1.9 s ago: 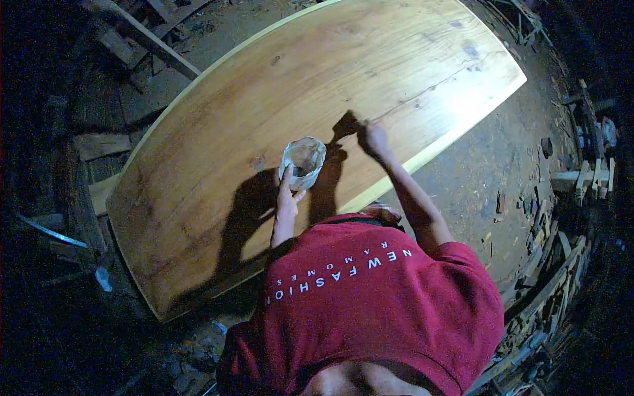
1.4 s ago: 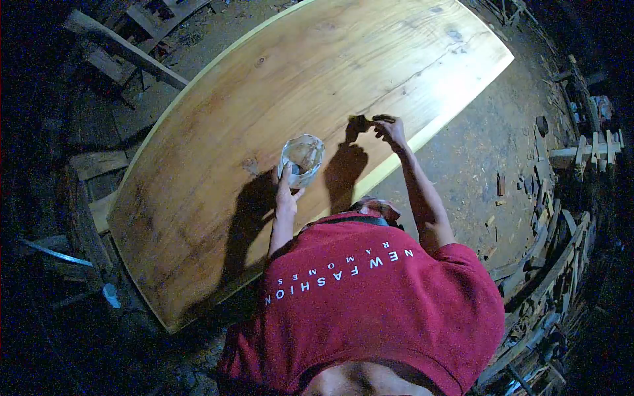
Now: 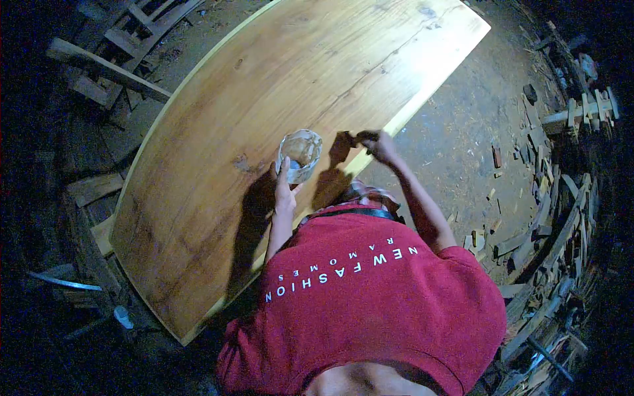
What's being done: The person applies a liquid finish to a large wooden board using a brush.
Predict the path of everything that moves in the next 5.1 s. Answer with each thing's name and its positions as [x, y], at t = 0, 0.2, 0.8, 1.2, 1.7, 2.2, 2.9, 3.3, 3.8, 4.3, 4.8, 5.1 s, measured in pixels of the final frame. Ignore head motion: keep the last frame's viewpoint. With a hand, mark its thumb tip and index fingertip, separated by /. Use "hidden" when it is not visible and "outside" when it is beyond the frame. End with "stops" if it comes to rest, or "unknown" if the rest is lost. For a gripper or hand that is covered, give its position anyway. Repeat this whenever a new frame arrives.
translucent plastic cup: [299, 155] [302, 157] [311, 158] [327, 146] [339, 135] [374, 129] [376, 124] [376, 124] [371, 115] [371, 111] [360, 101] [360, 97]
flat paintbrush: [357, 139] [384, 124] [362, 161] [396, 135] [409, 125] [384, 134] [442, 96] [414, 127] [423, 106] [436, 87] [408, 91] [408, 81]
left hand: [285, 163]/[277, 162] [290, 163]/[280, 162] [300, 163]/[292, 160] [315, 148]/[306, 147] [330, 139]/[311, 138] [371, 134]/[348, 128] [372, 128]/[346, 128] [369, 128]/[349, 130] [362, 120]/[350, 125] [361, 117]/[355, 115] [347, 109]/[340, 108] [350, 104]/[338, 107]
right hand: [363, 142]/[358, 138] [386, 123]/[383, 121] [370, 168]/[365, 160] [398, 145]/[395, 140] [415, 132]/[409, 126] [386, 140]/[383, 135] [445, 102]/[439, 94] [422, 136]/[415, 130] [425, 117]/[424, 116] [441, 91]/[437, 87] [415, 92]/[408, 90] [414, 85]/[411, 82]

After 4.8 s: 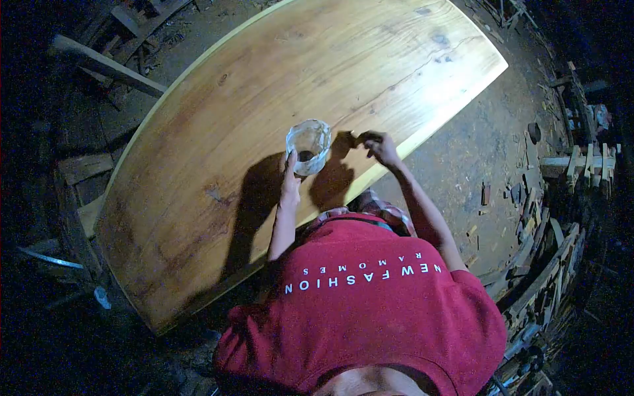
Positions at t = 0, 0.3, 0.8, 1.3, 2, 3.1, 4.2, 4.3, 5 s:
translucent plastic cup: [308, 147] [309, 142] [294, 147] [306, 147] [317, 145] [293, 153] [268, 161] [268, 163] [262, 170]
flat paintbrush: [359, 140] [368, 125] [350, 130] [364, 107] [319, 149] [345, 108] [293, 116] [298, 103] [277, 104]
left hand: [291, 156]/[291, 150] [295, 151]/[289, 148] [281, 158]/[277, 154] [301, 156]/[294, 150] [308, 161]/[306, 158] [283, 169]/[283, 163] [260, 180]/[256, 175] [257, 181]/[255, 179] [254, 191]/[251, 186]
right hand: [364, 142]/[359, 138] [372, 130]/[370, 127] [354, 135]/[349, 132] [369, 109]/[364, 105] [323, 148]/[318, 145] [347, 114]/[347, 111] [298, 123]/[296, 122] [302, 101]/[297, 102] [279, 103]/[278, 100]

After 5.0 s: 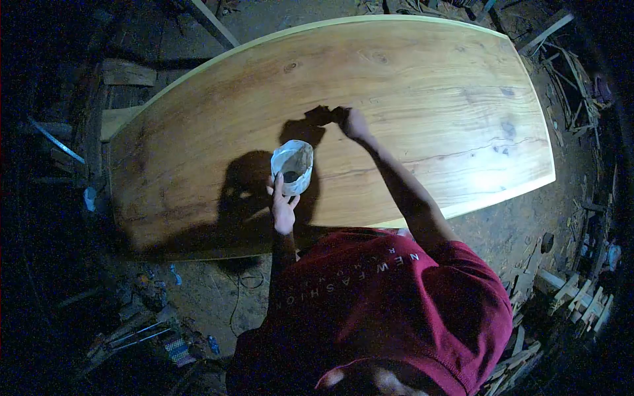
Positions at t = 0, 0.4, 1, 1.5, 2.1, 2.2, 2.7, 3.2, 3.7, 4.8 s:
translucent plastic cup: [292, 166] [302, 162] [326, 153] [359, 173] [357, 165] [356, 163] [358, 166] [370, 161] [364, 165] [358, 169]
flat paintbrush: [332, 116] [384, 105] [373, 139] [370, 181] [389, 164] [413, 143] [392, 112] [437, 116] [395, 133] [436, 147]
left hand: [277, 181]/[275, 174] [287, 172]/[282, 167] [315, 161]/[315, 152] [348, 179]/[337, 159] [352, 168]/[348, 159] [347, 169]/[344, 163] [347, 174]/[335, 170] [364, 169]/[355, 164] [356, 175]/[343, 168] [347, 174]/[337, 167]
right hand: [334, 116]/[334, 112] [386, 105]/[384, 101] [393, 144]/[388, 137] [366, 181]/[362, 176] [402, 166]/[396, 161] [425, 144]/[419, 138] [392, 118]/[394, 122] [443, 116]/[439, 112] [397, 142]/[394, 138] [441, 148]/[438, 143]

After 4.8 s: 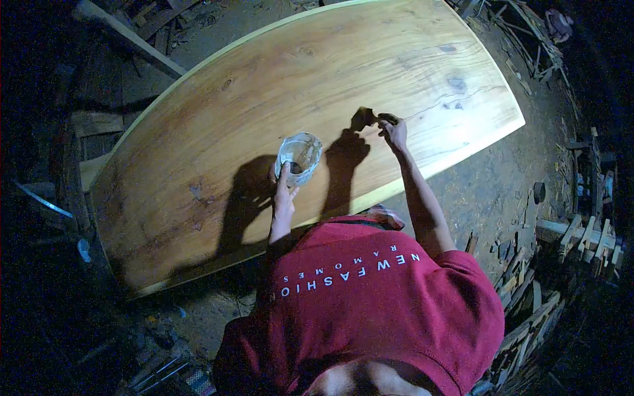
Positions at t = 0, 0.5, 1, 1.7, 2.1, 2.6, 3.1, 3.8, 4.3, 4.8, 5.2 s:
translucent plastic cup: [298, 159] [303, 161] [317, 160] [333, 171] [320, 173] [313, 178] [317, 176] [322, 174] [328, 174] [343, 162] [358, 161]
flat paintbrush: [376, 119] [344, 146] [343, 161] [345, 172] [388, 136] [354, 145] [387, 145] [397, 157] [395, 171] [367, 184] [417, 175]
left hand: [285, 166]/[280, 163] [290, 168]/[281, 164] [309, 166]/[295, 162] [328, 177]/[311, 164] [308, 176]/[298, 172] [299, 185]/[297, 178] unknown
right hand: [381, 119]/[377, 115] [346, 158]/[344, 151] [353, 165]/[349, 159] [349, 172]/[348, 169] [390, 140]/[388, 136] [358, 149]/[356, 143] [389, 149]/[385, 144] [398, 161]/[399, 157] [400, 176]/[396, 170] [371, 197]/[368, 192] [419, 182]/[416, 177]

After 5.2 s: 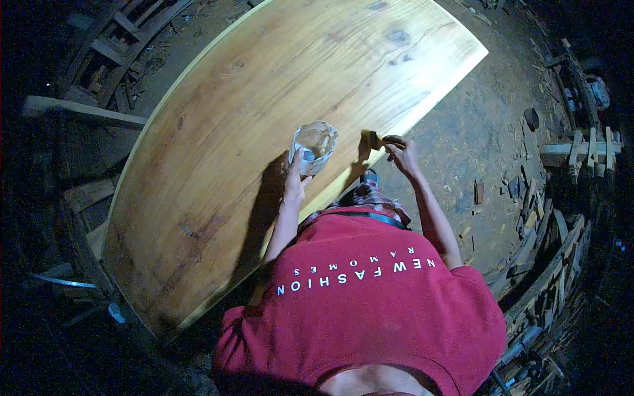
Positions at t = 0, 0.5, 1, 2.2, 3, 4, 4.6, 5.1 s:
translucent plastic cup: [313, 148] [316, 140] [347, 135] [344, 129] [344, 129] [316, 123] [308, 123] [326, 118]
flat paintbrush: [381, 141] [356, 165] [354, 134] [396, 117] [388, 121] [365, 105] [354, 109] [338, 112]
left hand: [299, 153]/[294, 150] [308, 144]/[289, 145] [342, 139]/[326, 130] [337, 133]/[314, 136] [335, 135]/[326, 136] [304, 129]/[296, 132] [300, 129]/[288, 131] [318, 124]/[308, 118]
right hand: [386, 147]/[382, 142] [368, 171]/[359, 165] [363, 141]/[356, 134] [400, 124]/[401, 123] [391, 138]/[385, 134] [370, 106]/[365, 103] [361, 115]/[357, 111] [341, 118]/[336, 110]

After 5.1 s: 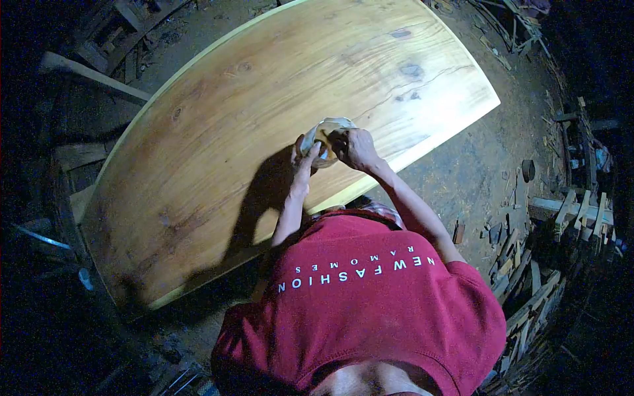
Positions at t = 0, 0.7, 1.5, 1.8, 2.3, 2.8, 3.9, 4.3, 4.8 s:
translucent plastic cup: [325, 141] [324, 140] [293, 150] [284, 154] [270, 159] [272, 155] [266, 146] [294, 130] [320, 136]
flat paintbrush: [337, 140] [334, 148] [322, 119] [350, 88] [307, 91] [288, 97] [329, 68] [311, 123] [342, 128]
left hand: [316, 146]/[309, 136] [312, 146]/[307, 139] [281, 159]/[278, 155] [269, 166]/[265, 161] [255, 173]/[252, 170] [258, 174]/[258, 165] [252, 159]/[249, 157] [284, 138]/[283, 133] [313, 141]/[301, 134]
right hand: [339, 146]/[335, 137] [333, 155]/[330, 150] [326, 119]/[322, 117] [355, 91]/[350, 86] [311, 89]/[307, 90] [291, 110]/[293, 111] [331, 72]/[326, 70] [318, 129]/[310, 121] [344, 135]/[343, 129]

